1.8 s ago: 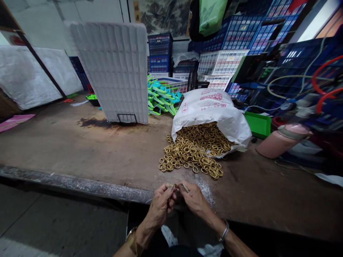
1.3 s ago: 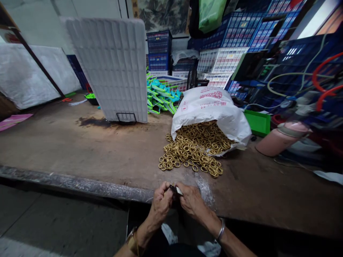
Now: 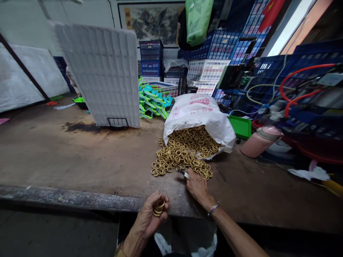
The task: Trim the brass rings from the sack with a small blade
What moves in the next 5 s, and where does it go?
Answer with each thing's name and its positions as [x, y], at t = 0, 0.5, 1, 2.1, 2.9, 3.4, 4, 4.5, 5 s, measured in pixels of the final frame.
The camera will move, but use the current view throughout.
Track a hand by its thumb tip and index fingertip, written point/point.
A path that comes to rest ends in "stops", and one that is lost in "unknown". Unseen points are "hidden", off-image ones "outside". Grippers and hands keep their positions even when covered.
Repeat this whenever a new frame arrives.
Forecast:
small blade with white handle: [184, 173] [178, 183] [184, 174] [186, 181] [177, 189] [180, 187] [173, 200] [166, 175] [172, 172]
bunch of brass rings: [159, 208] [157, 197] [154, 201] hidden hidden hidden hidden [157, 215] [153, 207]
brass ring: hidden hidden hidden [175, 190] [169, 194] [170, 197] [169, 198] [162, 202] hidden
left hand: [160, 194]/[162, 197] [161, 187]/[159, 185] [157, 185]/[158, 190] [173, 196]/[177, 192] [171, 195]/[171, 200] [169, 196]/[169, 202] [170, 196]/[169, 205] [162, 198]/[164, 202] [157, 192]/[157, 195]
right hand: [189, 178]/[187, 176] [178, 184]/[177, 188] [181, 175]/[180, 173] [178, 187]/[179, 190] [170, 190]/[170, 195] [174, 189]/[174, 197] [179, 206]/[173, 204] [167, 178]/[164, 174] [170, 173]/[170, 178]

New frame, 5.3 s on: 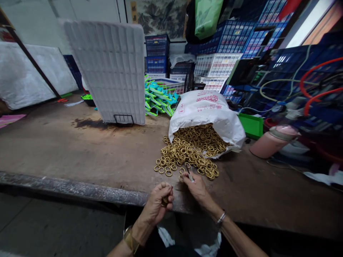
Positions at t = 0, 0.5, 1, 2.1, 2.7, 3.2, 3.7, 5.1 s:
small blade with white handle: [190, 176] [189, 184] [188, 185] [169, 172] [180, 177] [180, 181] [177, 181] [185, 176]
bunch of brass rings: [165, 201] hidden hidden [160, 204] [161, 196] [162, 196] [167, 203] [185, 243]
brass ring: [181, 178] [181, 194] [178, 192] [164, 197] hidden hidden hidden hidden
brass ring: hidden hidden hidden hidden [172, 183] [172, 192] [171, 196] hidden
left hand: [171, 187]/[170, 189] [182, 195]/[184, 198] [177, 190]/[177, 197] [163, 189]/[164, 194] [164, 184]/[162, 190] [172, 191]/[176, 191] [172, 187]/[170, 194] [193, 237]/[188, 240]
right hand: [183, 177]/[182, 179] [181, 188]/[182, 192] [183, 188]/[182, 194] [171, 173]/[171, 172] [172, 182]/[173, 184] [172, 190]/[173, 189] [172, 184]/[173, 191] [189, 180]/[185, 178]

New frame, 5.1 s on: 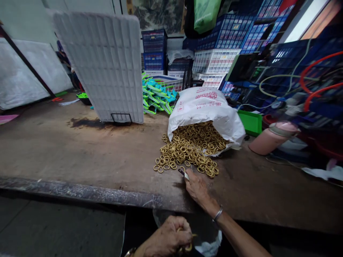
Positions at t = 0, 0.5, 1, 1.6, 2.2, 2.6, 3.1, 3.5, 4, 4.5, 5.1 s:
small blade with white handle: [185, 174] [183, 169] [189, 179] [192, 189] [191, 187] [183, 195] [182, 190] [189, 165] [188, 165] [186, 190] [185, 185]
brass ring: hidden hidden [185, 181] [183, 194] [183, 195] [180, 195] [181, 196] [180, 201] [172, 210] hidden hidden
right hand: [189, 178]/[185, 177] [184, 171]/[184, 168] [188, 180]/[183, 178] [185, 189]/[186, 196] [185, 188]/[184, 195] [190, 205]/[181, 201] [189, 198]/[183, 194] [190, 168]/[191, 167] [190, 167]/[190, 167] [181, 190]/[180, 192] [180, 185]/[180, 193]

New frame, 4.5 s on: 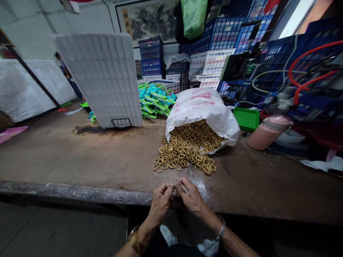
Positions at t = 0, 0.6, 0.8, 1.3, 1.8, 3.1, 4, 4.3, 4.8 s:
small blade with white handle: [183, 187] [182, 183] [179, 189] [176, 190] [178, 166] [177, 182] [177, 180] [173, 169] [179, 169]
brass ring: [175, 188] [174, 189] [173, 189] [171, 191] [168, 193] hidden hidden hidden hidden
brass ring: hidden hidden hidden hidden hidden [170, 188] [173, 195] [167, 194] hidden
left hand: [175, 186]/[174, 194] [172, 187]/[173, 197] [171, 186]/[171, 194] [171, 188]/[171, 197] [167, 187]/[170, 190] [169, 187]/[170, 196] [173, 194]/[172, 202] [164, 188]/[169, 197] [162, 186]/[163, 191]
right hand: [178, 187]/[177, 189] [177, 182]/[178, 190] [180, 193]/[177, 195] [183, 195]/[177, 191] [180, 168]/[181, 167] [171, 183]/[172, 189] [182, 186]/[179, 184] [176, 172]/[174, 169] [178, 171]/[178, 175]

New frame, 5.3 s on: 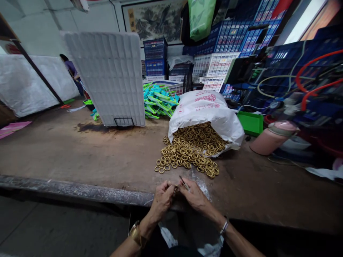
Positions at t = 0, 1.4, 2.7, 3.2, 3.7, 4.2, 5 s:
small blade with white handle: [184, 183] [178, 190] [182, 180] [182, 183] [182, 185] [178, 188] [180, 181]
left hand: [177, 184]/[175, 191] [173, 186]/[172, 194] [171, 188]/[176, 198] [170, 188]/[172, 194] [169, 185]/[168, 189] [172, 188]/[170, 189] [172, 193]/[171, 192]
right hand: [178, 184]/[180, 189] [183, 196]/[178, 195] [177, 182]/[178, 191] [173, 186]/[175, 193] [176, 184]/[176, 189] [171, 189]/[171, 191] [173, 185]/[171, 189]

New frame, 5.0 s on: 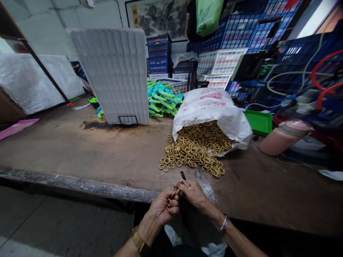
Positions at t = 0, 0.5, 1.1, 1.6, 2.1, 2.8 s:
small blade with white handle: [185, 180] [173, 166] [174, 173] [179, 175] [185, 184] [189, 185]
bunch of brass rings: [169, 204] [163, 197] [162, 198] [163, 200] hidden hidden
left hand: [177, 191]/[176, 190] [165, 183]/[167, 186] [166, 182]/[166, 186] [168, 183]/[167, 187] [176, 181]/[176, 184] [184, 182]/[181, 190]
right hand: [178, 183]/[175, 187] [172, 167]/[173, 167] [180, 178]/[177, 175] [181, 178]/[180, 175] [180, 183]/[182, 186] [189, 188]/[186, 190]

